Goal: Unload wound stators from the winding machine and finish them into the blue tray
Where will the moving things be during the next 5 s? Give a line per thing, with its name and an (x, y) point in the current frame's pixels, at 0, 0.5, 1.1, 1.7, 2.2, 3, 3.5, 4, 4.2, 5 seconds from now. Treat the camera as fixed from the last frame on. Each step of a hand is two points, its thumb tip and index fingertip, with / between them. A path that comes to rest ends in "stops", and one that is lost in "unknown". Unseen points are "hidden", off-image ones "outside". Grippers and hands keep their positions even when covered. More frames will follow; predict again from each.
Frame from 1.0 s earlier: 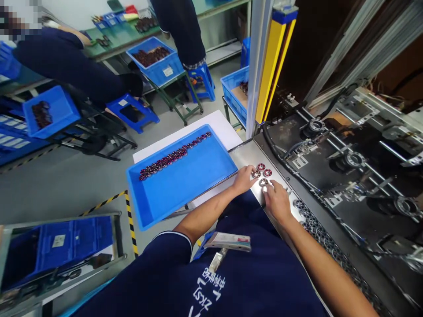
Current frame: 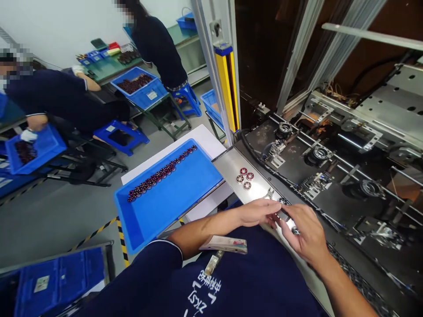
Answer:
bare grey stator core: (283, 216) (280, 201) (270, 193) (284, 128) stops
left hand: (283, 209)/(286, 211) (273, 201)/(280, 192) (258, 200)/(263, 185) (238, 171)/(234, 165) (237, 171)/(235, 166) (238, 171)/(236, 165) (263, 193)/(265, 188) (283, 210)/(281, 205) (295, 221)/(293, 208) (291, 237)/(298, 226)
right hand: (281, 221)/(281, 211) (282, 206)/(281, 194) (279, 191)/(271, 196) (282, 128)/(285, 129) (279, 130)/(282, 128) (280, 130)/(283, 129) (287, 133)/(282, 126) (314, 220)/(320, 202) (303, 226)/(306, 206) (298, 234)/(287, 242)

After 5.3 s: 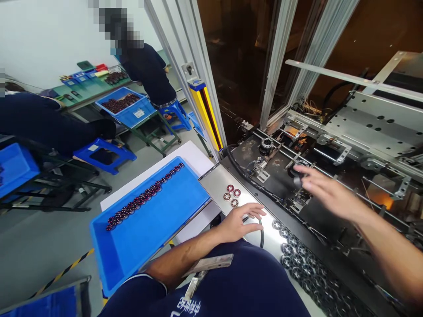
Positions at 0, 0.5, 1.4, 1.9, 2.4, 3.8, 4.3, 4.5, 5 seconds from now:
bare grey stator core: (298, 179) (299, 165) stops
bare grey stator core: hidden hidden hidden hidden (288, 253) (346, 199) (343, 198) (345, 197) (348, 199)
left hand: (265, 231)/(265, 209) (255, 222)/(255, 213) (257, 224)/(258, 218) (275, 268)/(286, 268) (286, 265)/(284, 245) (271, 237)/(275, 228) (277, 234)/(274, 227) (277, 234)/(274, 226) (276, 262)/(283, 253)
right hand: (300, 185)/(292, 189) (297, 167)/(298, 166) (294, 168)/(297, 168) (310, 163)/(317, 158) (293, 270)/(295, 246) (348, 196)/(348, 198) (339, 200)/(339, 200) (339, 199)/(341, 200) (367, 209)/(371, 207)

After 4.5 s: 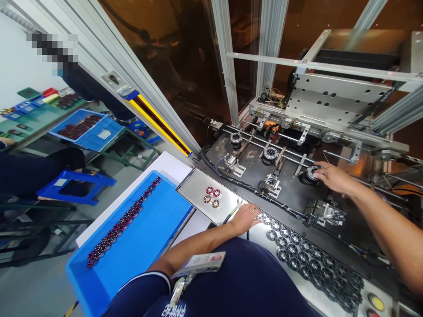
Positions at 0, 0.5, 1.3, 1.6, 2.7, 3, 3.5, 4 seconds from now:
bare grey stator core: hidden hidden (264, 266) (269, 280) (362, 209) (374, 200) stops
left hand: (261, 224)/(257, 216) (263, 250)/(268, 240) (264, 276)/(264, 253) (266, 297)/(275, 280) (258, 211)/(253, 210) (248, 211)/(246, 207) (221, 200)/(222, 197) (196, 203)/(199, 201)
right hand: (310, 176)/(311, 176) (325, 180)/(330, 177) (273, 272)/(266, 263) (272, 289)/(265, 296) unknown

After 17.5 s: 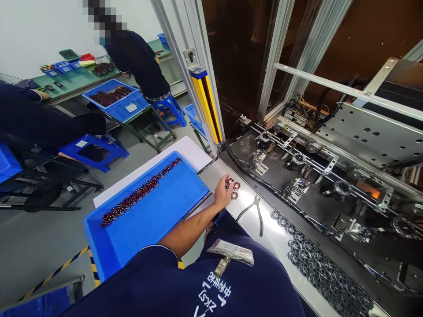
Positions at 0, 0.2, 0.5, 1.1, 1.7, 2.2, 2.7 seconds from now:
left hand: (232, 182)/(229, 176) (232, 183)/(229, 176) (232, 183)/(229, 176) (216, 180)/(214, 173) (220, 156)/(224, 153) (259, 149)/(267, 138) (255, 146)/(266, 139)

